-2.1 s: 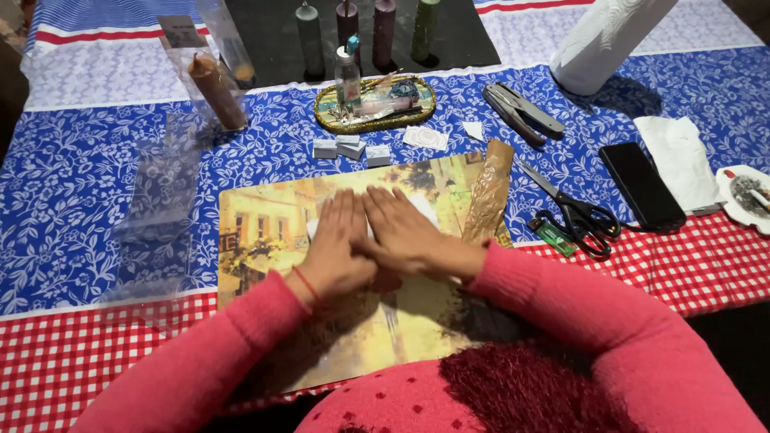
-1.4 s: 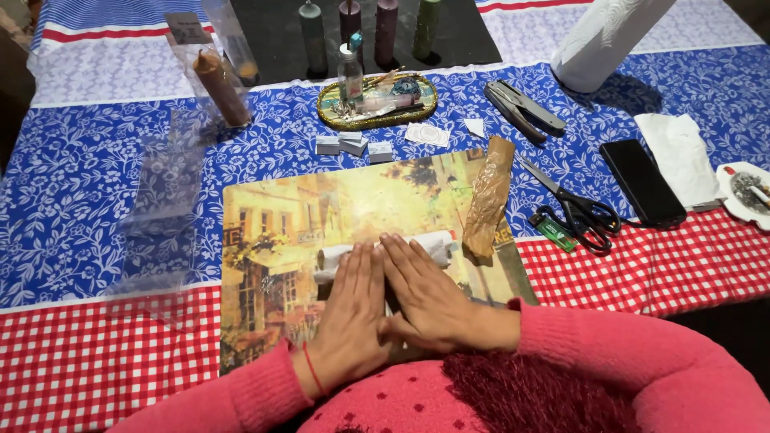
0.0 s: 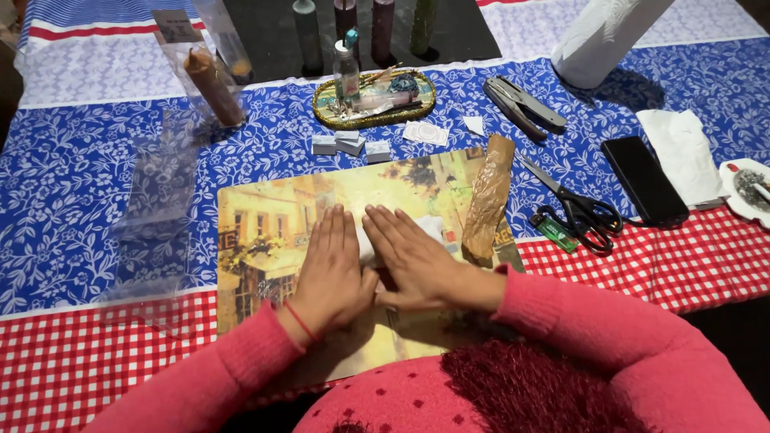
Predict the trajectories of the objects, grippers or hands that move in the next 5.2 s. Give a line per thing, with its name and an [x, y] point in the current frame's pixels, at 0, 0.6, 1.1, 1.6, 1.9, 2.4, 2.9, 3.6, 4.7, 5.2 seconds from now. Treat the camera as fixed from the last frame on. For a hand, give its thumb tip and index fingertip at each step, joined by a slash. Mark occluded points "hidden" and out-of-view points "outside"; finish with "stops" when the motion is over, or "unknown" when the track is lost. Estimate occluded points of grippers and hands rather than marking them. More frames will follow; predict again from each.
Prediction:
brown powder-coated pink candle: hidden hidden hidden hidden hidden [367, 235] [373, 237] [375, 232] [351, 236] [354, 232]
white paper towel with brown powder: [373, 241] [377, 255] [375, 253] [374, 251] [361, 228] [375, 249] [380, 250] [386, 253] stops
green lighter: [555, 231] [555, 231] [555, 231] [555, 231] [555, 231] [555, 231] [555, 231] [559, 231] [457, 235] [429, 235]
left hand: [370, 268]/[346, 214] [383, 305]/[350, 243] [375, 293]/[349, 234] [376, 286]/[349, 232] [374, 233]/[343, 195] [337, 253]/[330, 213] [379, 259]/[377, 219] [376, 254]/[380, 221] [347, 259]/[343, 219] [346, 257]/[343, 213]
right hand: [373, 295]/[370, 215] [376, 322]/[377, 247] [380, 319]/[371, 237] [372, 307]/[370, 235] [366, 280]/[359, 195] [413, 277]/[402, 224] [448, 286]/[443, 264] [547, 235]/[558, 219] [441, 225]/[422, 214] [419, 224]/[414, 226]

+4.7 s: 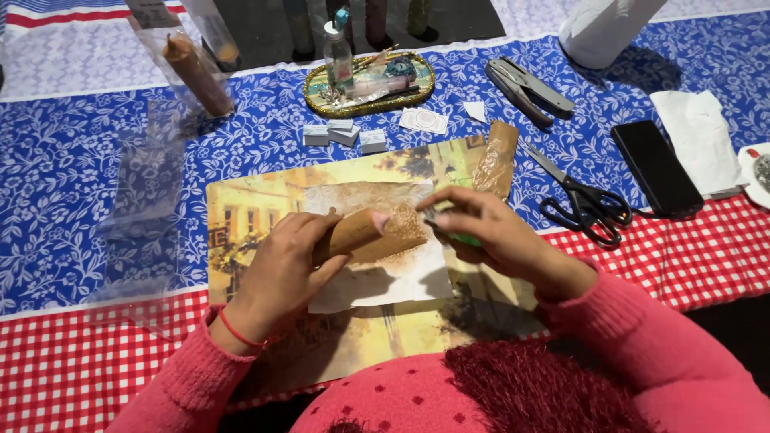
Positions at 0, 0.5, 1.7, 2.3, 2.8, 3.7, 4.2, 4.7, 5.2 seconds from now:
brown powder-coated pink candle: [345, 235] [349, 230] [358, 234] [358, 235] [358, 236] [358, 241] [358, 246] [358, 255] [357, 255]
green lighter: [455, 233] [427, 232] [422, 240] [423, 238] [423, 239] [423, 239] [424, 242] [426, 247] [424, 249]
left hand: [342, 258]/[337, 217] [341, 256]/[336, 212] [345, 253]/[345, 216] [348, 257]/[348, 218] [349, 259]/[348, 218] [354, 267]/[349, 221] [356, 269]/[352, 226] [360, 276]/[354, 239] [353, 273]/[355, 244]
right hand: [438, 223]/[419, 211] [417, 220]/[412, 222] [411, 224]/[400, 231] [413, 223]/[401, 231] [413, 223]/[402, 232] [415, 224]/[407, 232] [415, 226]/[409, 234] [415, 233]/[409, 239] [415, 236]/[406, 241]

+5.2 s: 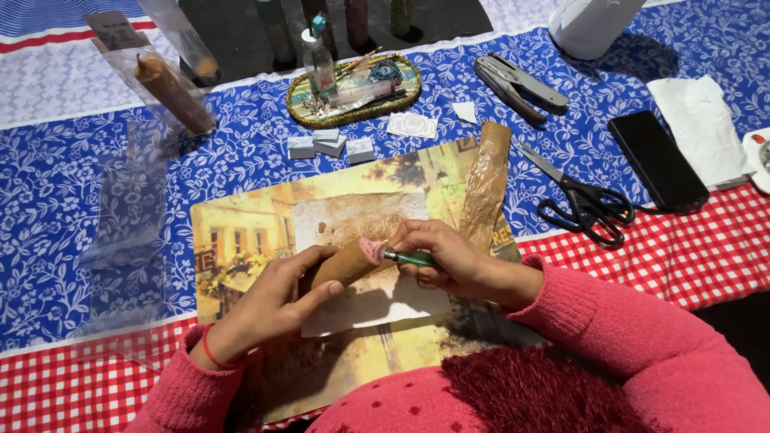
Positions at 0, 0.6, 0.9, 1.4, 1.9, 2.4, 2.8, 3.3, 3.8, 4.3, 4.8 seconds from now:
brown powder-coated pink candle: [343, 268] [342, 276] [340, 283] [337, 289] [338, 274] [341, 263] stops
left hand: [338, 287]/[340, 256] [337, 292]/[344, 268] [333, 293]/[349, 280] [329, 288]/[343, 292] [334, 292]/[341, 267] [339, 285]/[332, 248] [331, 275]/[335, 251] [324, 279]/[339, 258] [326, 278]/[341, 259] [326, 276]/[337, 256] [333, 271]/[336, 252]

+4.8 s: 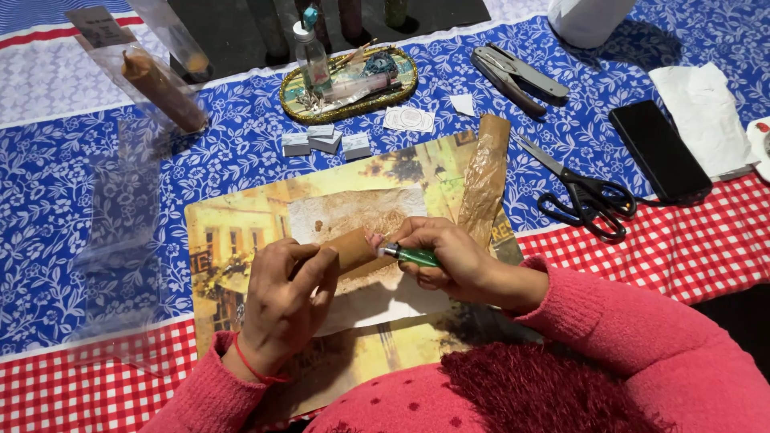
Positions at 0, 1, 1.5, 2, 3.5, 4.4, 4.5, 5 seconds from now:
brown powder-coated pink candle: [338, 255] [333, 265] [339, 264] [327, 250] [329, 259] [337, 254] [335, 255] [324, 248]
green lighter: [413, 255] [413, 252] [418, 231] hidden [506, 224] stops
left hand: [330, 268]/[332, 250] [334, 282]/[331, 251] [325, 273]/[342, 271] [326, 268]/[318, 238] [328, 277]/[320, 243] [338, 271]/[345, 241] [340, 272]/[346, 242] [330, 265]/[327, 230]
right hand: [405, 241]/[396, 246] [405, 240]/[397, 246] [414, 226]/[406, 220] [469, 224]/[469, 215] [356, 240]/[347, 226] [381, 249]/[357, 218] [385, 261]/[353, 226] [387, 279]/[372, 236]

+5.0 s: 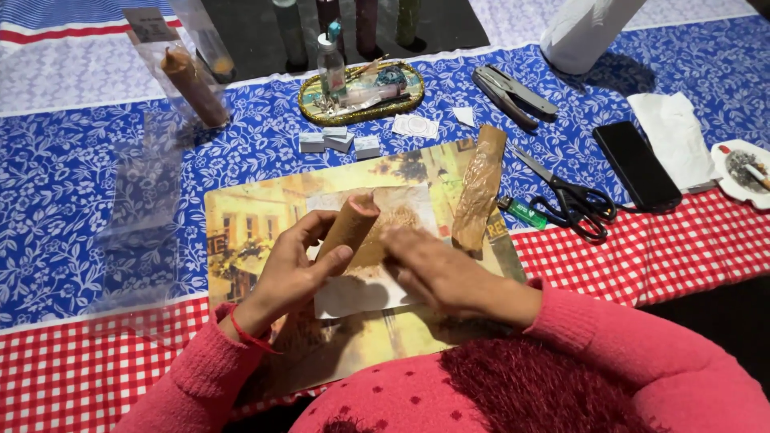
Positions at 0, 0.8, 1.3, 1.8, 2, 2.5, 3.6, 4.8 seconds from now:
brown powder-coated pink candle: [344, 236] [369, 244] [363, 245] [357, 243] [356, 244] [354, 243] [367, 257] [370, 266]
left hand: [350, 252]/[348, 220] [372, 270]/[358, 232] [371, 268]/[352, 231] [352, 267]/[350, 221] [353, 266]/[352, 224] [350, 266]/[349, 226] [378, 279]/[370, 245] [380, 284]/[377, 253]
right hand: [401, 270]/[388, 229] [443, 263]/[402, 204] [424, 301]/[421, 204] [383, 273]/[372, 240] [378, 277]/[363, 266] [406, 269]/[379, 258] [397, 230]/[381, 225] [401, 284]/[387, 227]

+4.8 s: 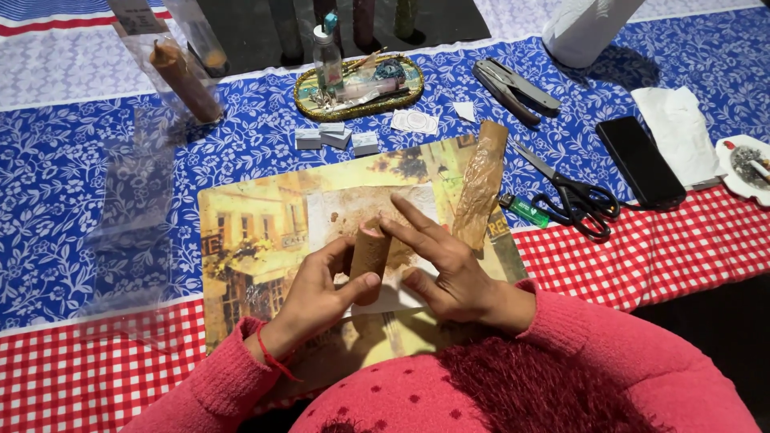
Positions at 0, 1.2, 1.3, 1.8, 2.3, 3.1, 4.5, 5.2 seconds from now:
brown powder-coated pink candle: [368, 262] [378, 266] [375, 264] [352, 240] [354, 248] [367, 258] [365, 263] [368, 266]
left hand: [378, 280]/[375, 249] [378, 289]/[385, 247] [376, 285]/[385, 247] [341, 245]/[363, 222] [352, 256]/[360, 221] [368, 272]/[373, 234] [350, 256]/[379, 236] [363, 273]/[375, 238]
right hand: [400, 280]/[385, 222] [440, 237]/[384, 221] [440, 248]/[385, 217] [388, 269]/[373, 249] [399, 273]/[375, 257] [398, 232]/[387, 221] [404, 249]/[392, 204] [425, 240]/[415, 196]

